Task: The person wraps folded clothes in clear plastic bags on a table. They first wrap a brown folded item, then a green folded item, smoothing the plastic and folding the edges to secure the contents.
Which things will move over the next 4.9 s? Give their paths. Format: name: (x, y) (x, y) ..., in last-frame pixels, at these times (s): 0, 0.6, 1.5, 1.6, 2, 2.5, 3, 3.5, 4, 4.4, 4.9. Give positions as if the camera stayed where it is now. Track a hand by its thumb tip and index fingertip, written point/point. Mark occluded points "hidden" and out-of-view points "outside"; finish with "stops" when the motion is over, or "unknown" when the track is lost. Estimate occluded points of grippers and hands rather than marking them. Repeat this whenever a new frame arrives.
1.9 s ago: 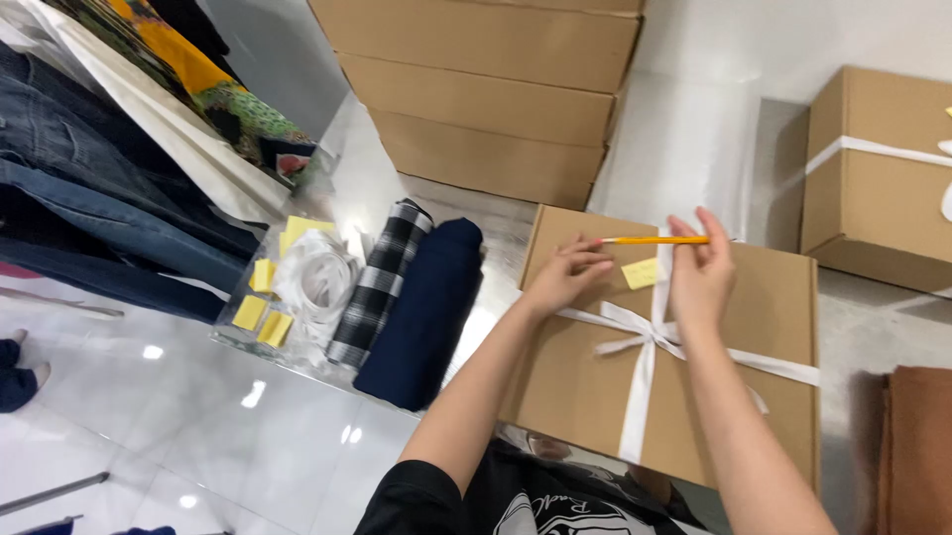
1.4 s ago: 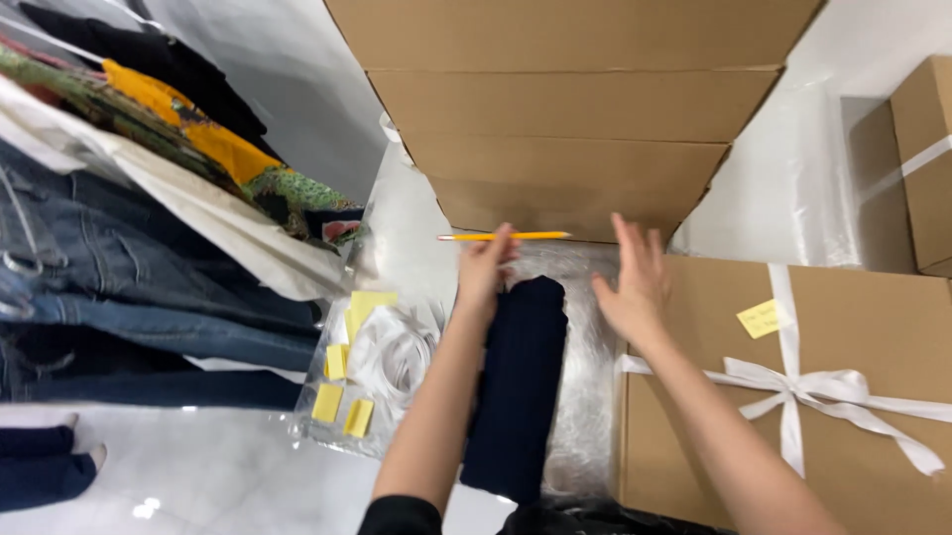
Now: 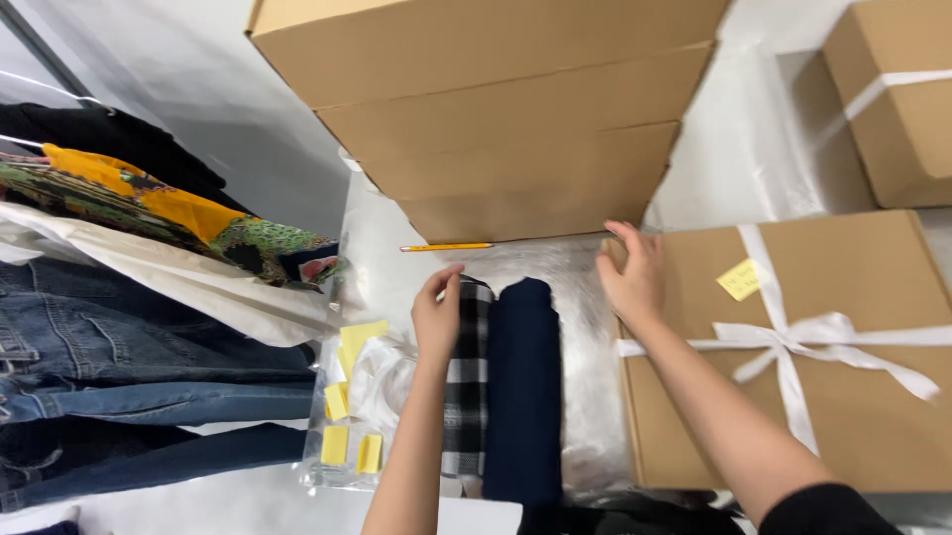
cardboard box with white ribbon: (788, 351) (783, 359) (853, 399) (868, 381) outside outside outside outside outside stops
left hand: (453, 276)/(459, 266) (662, 462)/(623, 426) outside outside/(761, 529) (930, 415)/(862, 357) outside/(946, 160) outside outside (912, 330)/(888, 297) (849, 392)/(826, 358) (761, 340)/(716, 297)
right hand: (603, 256)/(609, 226) outside outside outside outside outside outside outside outside (903, 359)/(876, 326) (817, 292)/(824, 255)

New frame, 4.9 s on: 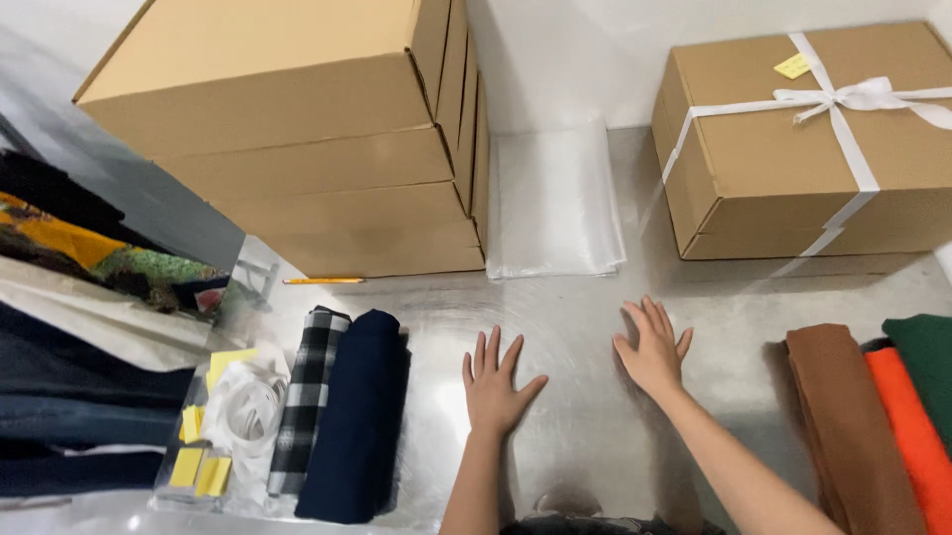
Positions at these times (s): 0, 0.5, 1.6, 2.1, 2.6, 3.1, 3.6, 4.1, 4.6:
clear plastic bag: (553, 202) (541, 207) (618, 368) (631, 351) (601, 383) (580, 364) (561, 325) (560, 336) (564, 340)
left hand: (547, 378)/(521, 339) (519, 377)/(507, 343) (560, 385)/(561, 379) (554, 371)/(559, 367) (498, 337)/(500, 340) (459, 400)/(460, 386) (456, 417)/(454, 392) (456, 408)/(459, 395) (467, 430)/(472, 409)
right hand: (615, 337)/(624, 304) (595, 260)/(601, 252) (657, 423)/(674, 398) (600, 417)/(598, 414) (635, 442)/(628, 440) (684, 278)/(678, 276) (574, 248)/(591, 192) (674, 410)/(675, 399) (688, 486)/(691, 483)

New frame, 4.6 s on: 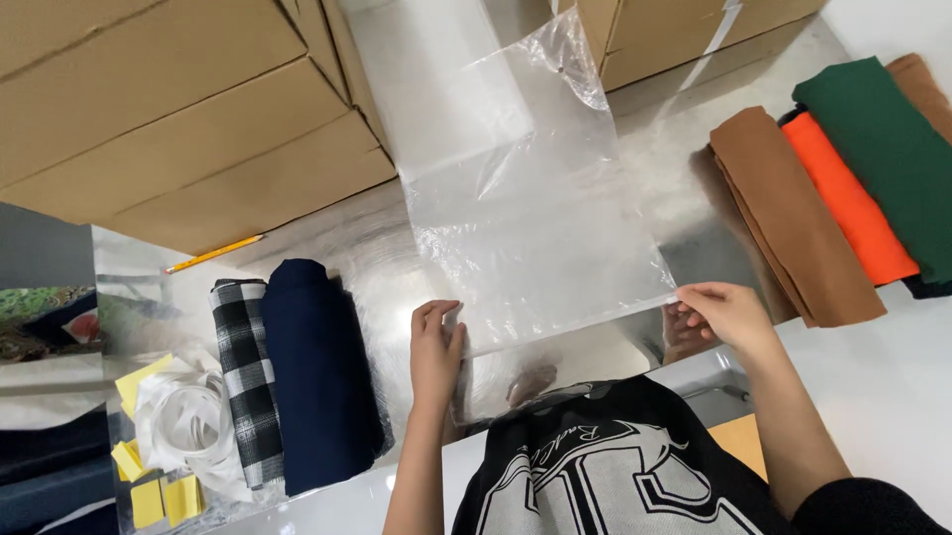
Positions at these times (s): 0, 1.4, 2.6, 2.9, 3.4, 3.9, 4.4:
clear plastic bag: (528, 201) (524, 202) (538, 191) (537, 190) (531, 197) (554, 202) (557, 190)
left hand: (460, 329)/(458, 308) (599, 313)/(595, 321) (535, 340)/(523, 308) (528, 339)/(521, 314) (515, 311)/(511, 313) (526, 290)/(525, 292) (515, 282)/(511, 287)
right hand: (681, 294)/(682, 292) (672, 297)/(670, 306) (701, 257)/(700, 276) (703, 262)/(703, 281) (599, 287)/(595, 300) (504, 220)/(509, 177) (493, 197)/(493, 124)

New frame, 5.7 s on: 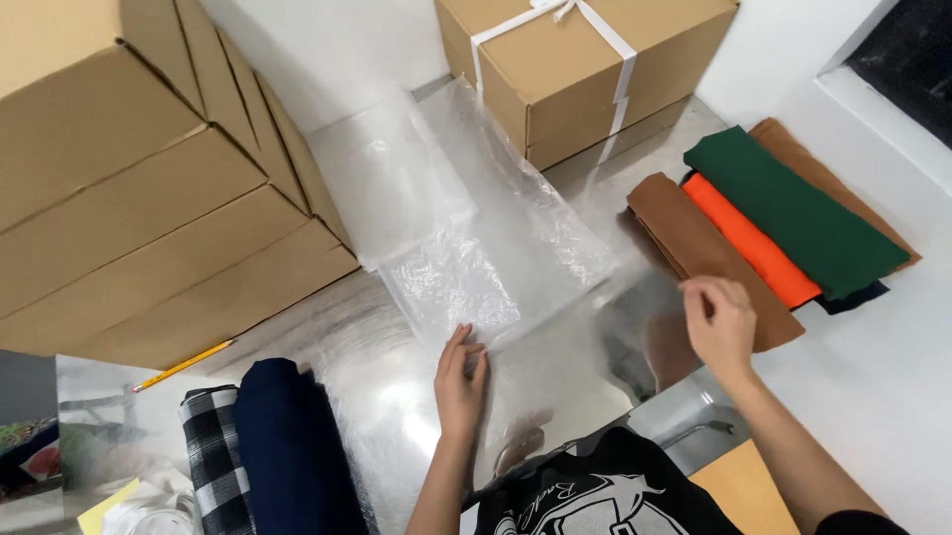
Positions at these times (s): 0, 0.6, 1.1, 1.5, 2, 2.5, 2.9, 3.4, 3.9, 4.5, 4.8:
clear plastic bag: (491, 230) (481, 234) (475, 237) (477, 251) (464, 255) (490, 257) (490, 279) (498, 291) (539, 335) (563, 360) (558, 361)
brown rolled cloth: (707, 257) (685, 271) (681, 273) (599, 348) (561, 325) (503, 260) (481, 274) (517, 278) (517, 278) (517, 278) (553, 363)
left hand: (483, 355)/(481, 351) (470, 361)/(464, 347) (470, 364)/(482, 343) (447, 364)/(457, 305) (452, 373)/(458, 310) (471, 382)/(481, 330) (430, 446)/(468, 391) (479, 437)/(413, 398) (503, 461)/(498, 455) (526, 507)/(494, 499) (507, 453)/(469, 449)
right hand: (686, 286)/(679, 290) (662, 267)/(694, 243) (666, 275)/(692, 245) (601, 362)/(569, 314) (530, 309)/(545, 299) (483, 244)/(489, 259) (472, 266)/(475, 261) (569, 306)/(578, 266) (614, 373)/(633, 315) (597, 430)/(591, 378) (550, 436)/(524, 396)

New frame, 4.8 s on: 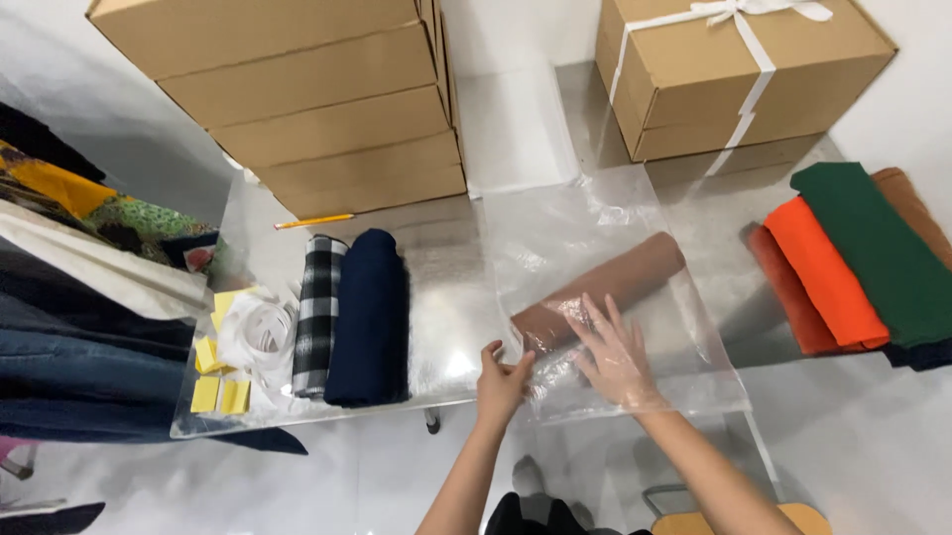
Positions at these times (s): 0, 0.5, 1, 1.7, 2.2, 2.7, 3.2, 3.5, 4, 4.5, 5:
clear plastic bag: (602, 297) (606, 300) (604, 291) (605, 291) (597, 278) (603, 282) (601, 282) (596, 291) (595, 299) stops
brown rolled cloth: (598, 294) (600, 291) (586, 240) (587, 229) (580, 198) (577, 191) (573, 193) stops
left hand: (532, 353)/(501, 347) (523, 332)/(508, 318) (516, 331)/(491, 324) (513, 323)/(506, 340) (518, 326)/(501, 350) (517, 329)/(503, 349) (518, 330)/(508, 346) (507, 324)/(513, 332) (504, 327)/(511, 335) (505, 335)/(505, 344) (512, 335)/(511, 341)
right hand: (573, 354)/(563, 315) (571, 354)/(566, 330) (551, 288)/(547, 271) (548, 277)/(548, 261) (534, 235)/(537, 214) (563, 232)/(566, 199) (604, 234)/(620, 201) (624, 293)/(651, 267) (654, 365)/(665, 332) (673, 428)/(680, 388) (726, 389)/(718, 382)

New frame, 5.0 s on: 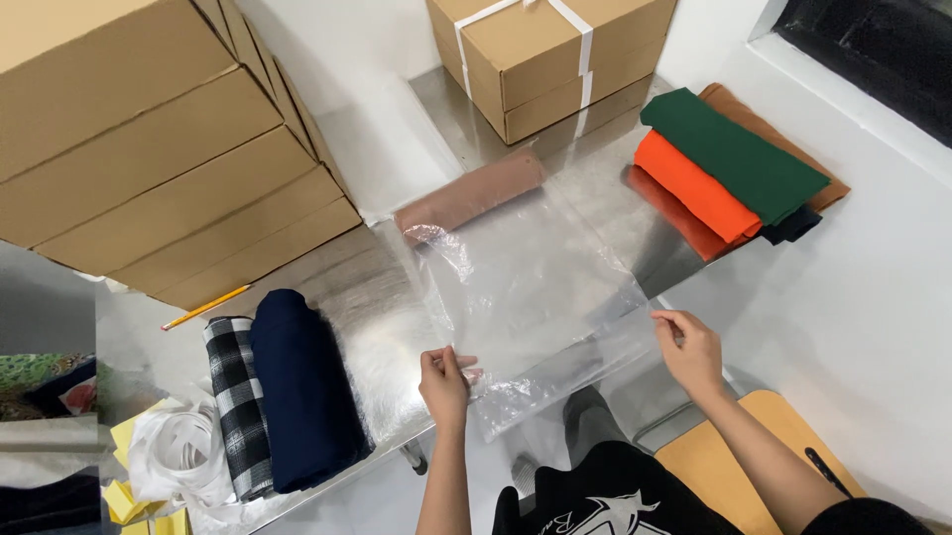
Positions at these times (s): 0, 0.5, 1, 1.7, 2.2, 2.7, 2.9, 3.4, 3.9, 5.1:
clear plastic bag: (518, 290) (517, 278) (525, 285) (535, 275) (543, 272) (550, 270) (551, 269) (546, 265) (530, 280) (511, 276)
left hand: (454, 349)/(456, 355) (448, 352)/(452, 356) (464, 365)/(465, 374) (508, 431)/(513, 438) (536, 436)/(540, 444) (544, 431)/(548, 445) (541, 435)/(552, 447) (548, 429)/(558, 445) (479, 452)/(494, 461) (492, 337)/(472, 315)
right hand: (660, 321)/(651, 318) (641, 303)/(648, 290) (658, 321)/(663, 327) (601, 372)/(599, 370) (540, 439)/(544, 454) (557, 424)/(562, 446) (550, 427)/(564, 451) (576, 407)/(581, 424) (663, 355)/(659, 369) (560, 312)/(557, 285)

